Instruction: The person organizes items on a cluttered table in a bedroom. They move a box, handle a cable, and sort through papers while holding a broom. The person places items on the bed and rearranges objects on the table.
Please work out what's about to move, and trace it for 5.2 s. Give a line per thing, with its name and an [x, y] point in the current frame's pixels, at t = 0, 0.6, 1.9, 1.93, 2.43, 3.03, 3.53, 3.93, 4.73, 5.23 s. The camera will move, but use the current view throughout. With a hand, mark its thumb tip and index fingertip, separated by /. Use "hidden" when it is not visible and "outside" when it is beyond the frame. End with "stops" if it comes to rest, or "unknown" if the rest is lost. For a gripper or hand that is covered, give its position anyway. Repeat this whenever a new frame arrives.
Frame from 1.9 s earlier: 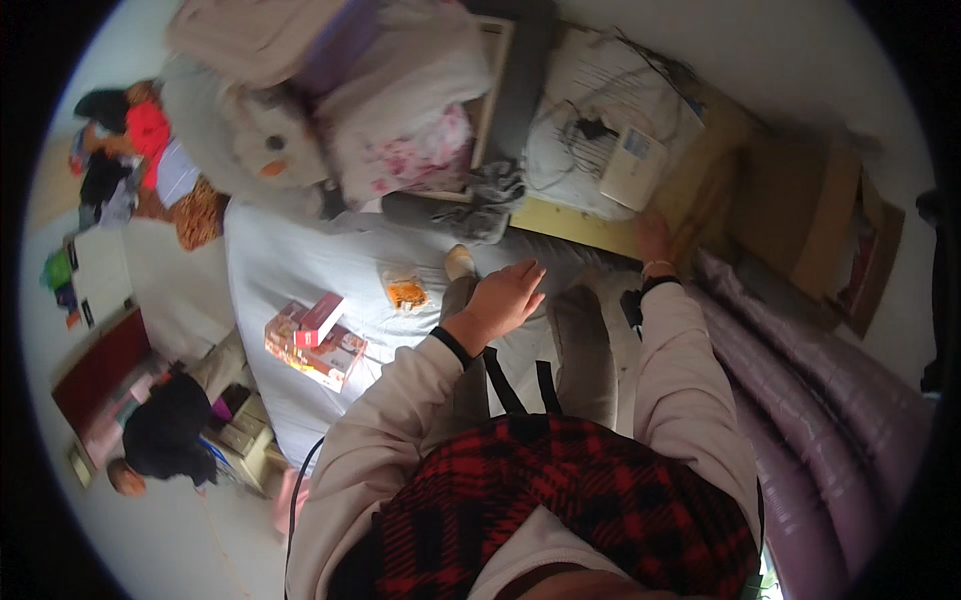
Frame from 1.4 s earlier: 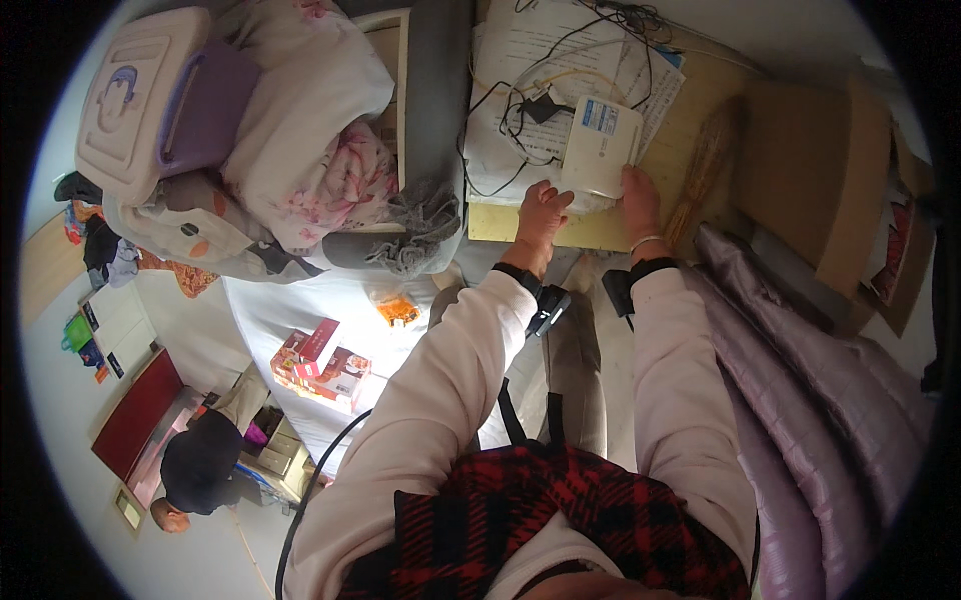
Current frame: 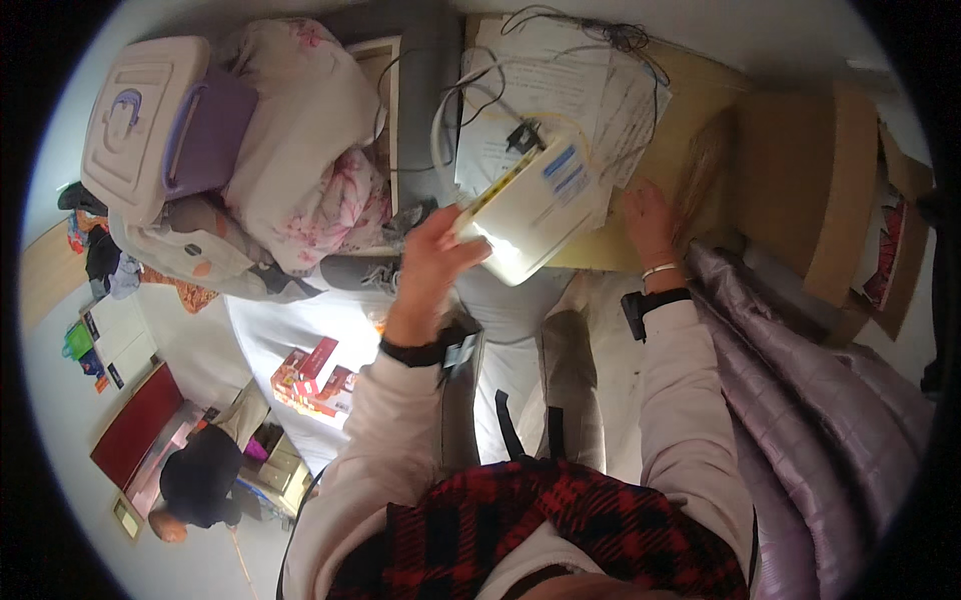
white router: [532, 202] [472, 247] [480, 240] [480, 241] [482, 229] [528, 203] [504, 225] stops
coiled black cable: [619, 36] [619, 36] [840, 46] [843, 45] hidden hidden hidden [690, 375] [607, 301] [425, 336]
left hand: [487, 248]/[481, 213] [437, 254]/[433, 225] [452, 232]/[442, 213] [452, 231]/[442, 213] [469, 220]/[453, 207] [546, 182]/[496, 143] [581, 214]/[575, 217] [784, 395]/[779, 383] [565, 279]/[595, 251] [409, 299]/[403, 276]
right hand: [633, 191]/[643, 177] [658, 115]/[660, 116] unknown

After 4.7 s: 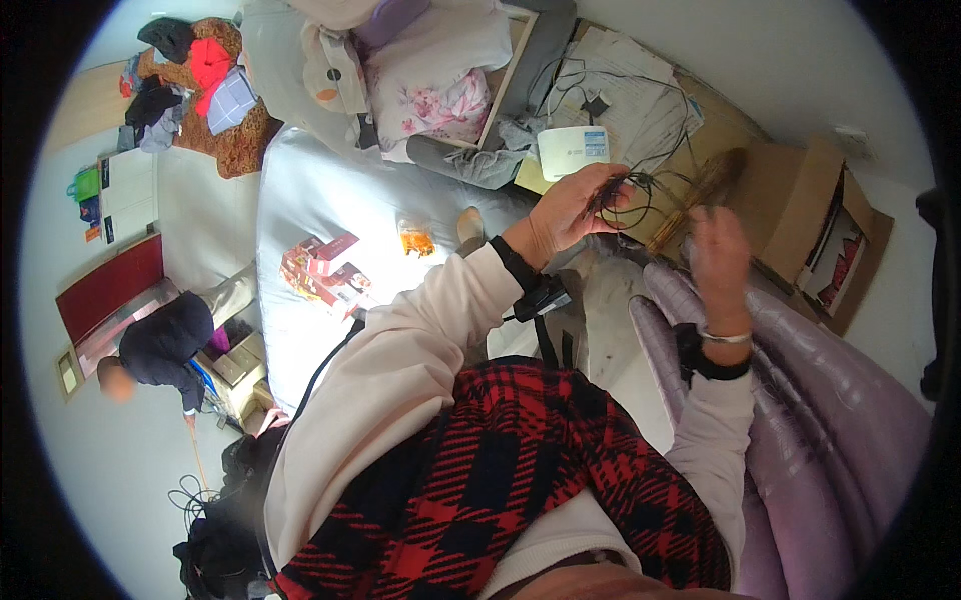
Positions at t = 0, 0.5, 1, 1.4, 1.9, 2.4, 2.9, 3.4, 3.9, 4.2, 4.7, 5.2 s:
white router: [572, 151] [572, 151] [572, 151] [572, 151] [574, 153] [606, 159] [694, 154] [713, 208] [710, 189] [697, 140] [604, 51] [555, 42]
coiled black cable: [628, 199] [493, 197] [472, 121] [465, 129] stops
left hand: [608, 171]/[627, 171] [495, 165]/[494, 152] [475, 118]/[464, 92] [538, 184]/[546, 171] [550, 166]/[546, 155] [585, 175]/[585, 164] [569, 152]/[565, 142] [592, 152]/[597, 160] [581, 141]/[593, 149] [580, 147]/[579, 143] [518, 151]/[519, 123] [519, 157]/[523, 129]
right hand: [696, 222]/[696, 215] [526, 259]/[523, 244] [597, 240]/[598, 241] [624, 225]/[626, 227] [611, 192]/[619, 186] [630, 179]/[618, 173] [720, 175]/[711, 165] [745, 222]/[734, 212] [743, 209]/[728, 195] [732, 163]/[717, 147] [624, 73]/[622, 66] [559, 61]/[561, 57]

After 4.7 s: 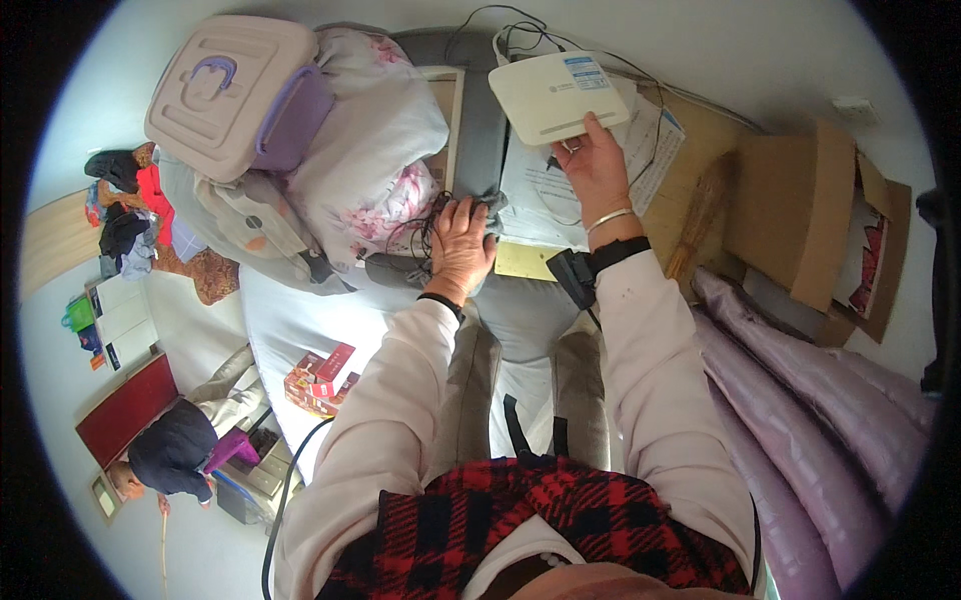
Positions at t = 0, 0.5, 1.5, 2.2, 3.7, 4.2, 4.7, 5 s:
white router: [557, 96] [495, 98] [470, 106] stops
black power adapter with cord: [564, 157] [564, 157] [564, 157] [557, 154] [406, 97] [383, 101] stops
left hand: [489, 239]/[482, 206] [493, 245]/[488, 212] [494, 243]/[486, 211] [489, 243]/[483, 212] [461, 226]/[474, 209] [494, 241]/[489, 210] stops
right hand: [587, 115]/[581, 104] [506, 118]/[508, 111] [527, 153]/[532, 150] [546, 169]/[572, 138] [398, 103]/[407, 102] [635, 137]/[644, 139] [597, 128]/[585, 127] [416, 120]/[412, 143]

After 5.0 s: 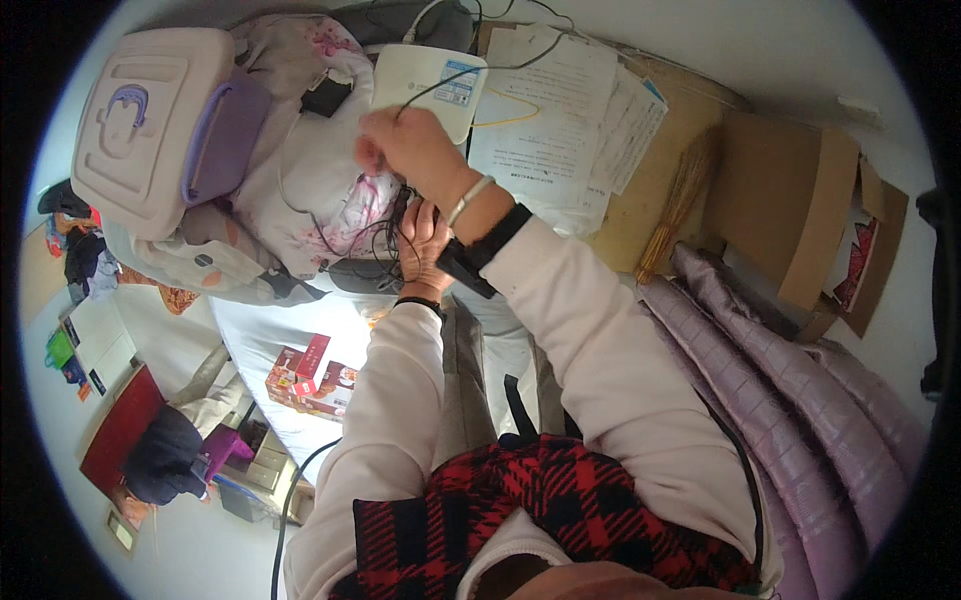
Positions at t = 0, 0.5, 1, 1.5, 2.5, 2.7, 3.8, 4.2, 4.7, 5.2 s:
stack of printed white papers: [553, 127] [553, 127] [548, 129] [569, 131] [574, 145] [576, 152] [594, 159] [601, 170] [610, 166] [601, 167]
right hand: [368, 117]/[365, 143] [575, 162]/[579, 155] [582, 135]/[596, 146] [626, 159]/[627, 165] [638, 176]/[636, 171] [639, 192]/[636, 188] [679, 196]/[680, 189] [691, 218]/[691, 208] [697, 217]/[706, 201] [684, 213]/[690, 197]

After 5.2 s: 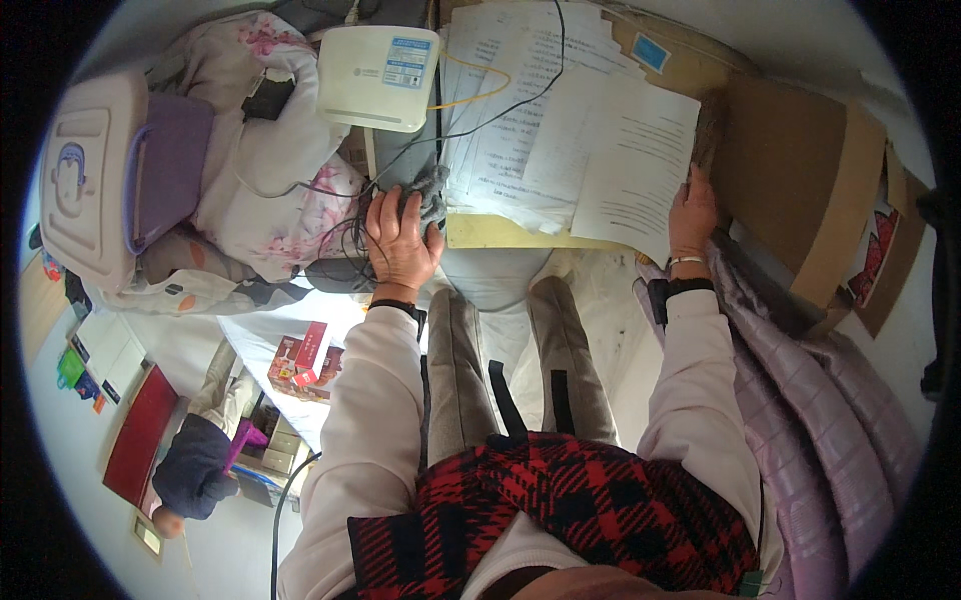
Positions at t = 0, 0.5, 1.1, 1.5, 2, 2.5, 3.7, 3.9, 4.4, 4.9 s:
stack of printed white papers: [586, 138] [586, 139] [578, 154] [555, 131] [563, 141] [532, 116] [523, 106] [524, 107] [629, 160] [738, 173]
right hand: [684, 184]/[691, 166] [670, 182]/[682, 169] [665, 171]/[654, 157] [619, 110]/[618, 94] [649, 148]/[641, 139] [602, 130]/[606, 131] [579, 105]/[572, 105] [570, 111]/[567, 108] [659, 197]/[671, 194] [750, 247]/[757, 248]

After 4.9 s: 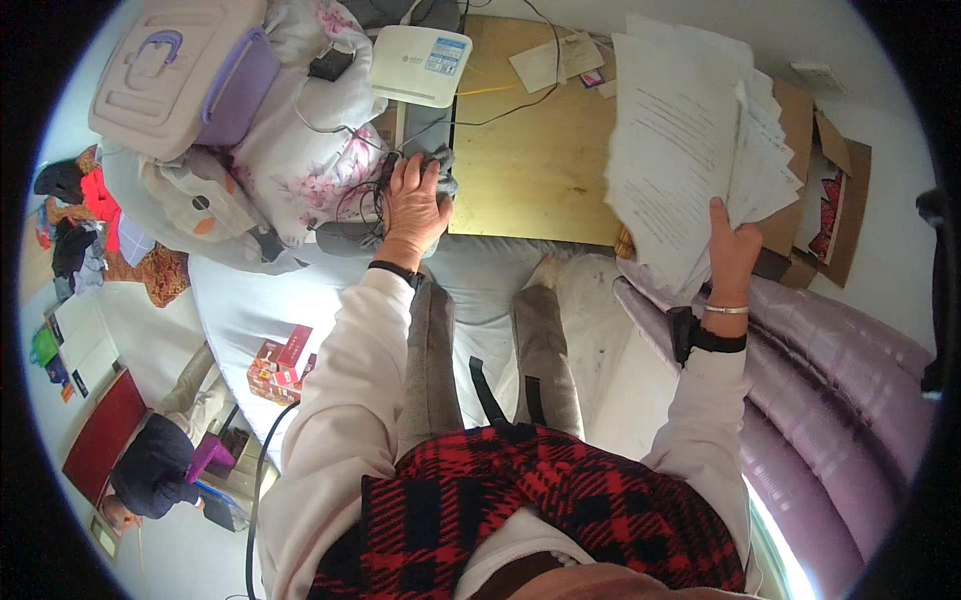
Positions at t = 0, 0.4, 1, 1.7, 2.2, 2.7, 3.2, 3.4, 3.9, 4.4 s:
stack of printed white papers: [694, 147] [647, 169] [583, 164] [592, 148] [584, 180] [571, 184] [564, 182] [623, 159] [541, 136] [526, 141]
left hand: [444, 200]/[435, 163] [536, 161]/[522, 120] [525, 178]/[522, 139] [519, 172]/[515, 127] [516, 151]/[515, 122] [511, 150]/[511, 114] [468, 166]/[481, 136] [528, 207]/[536, 151] [487, 190]/[470, 149] [475, 215]/[454, 168]
right hand: [711, 202]/[719, 209] [693, 229]/[698, 209] [627, 200]/[638, 170] [617, 188]/[625, 167] [624, 199]/[621, 179] [613, 207]/[605, 186] [659, 226]/[655, 192] [708, 209]/[699, 177] [828, 279]/[849, 281] [813, 245]/[824, 241]

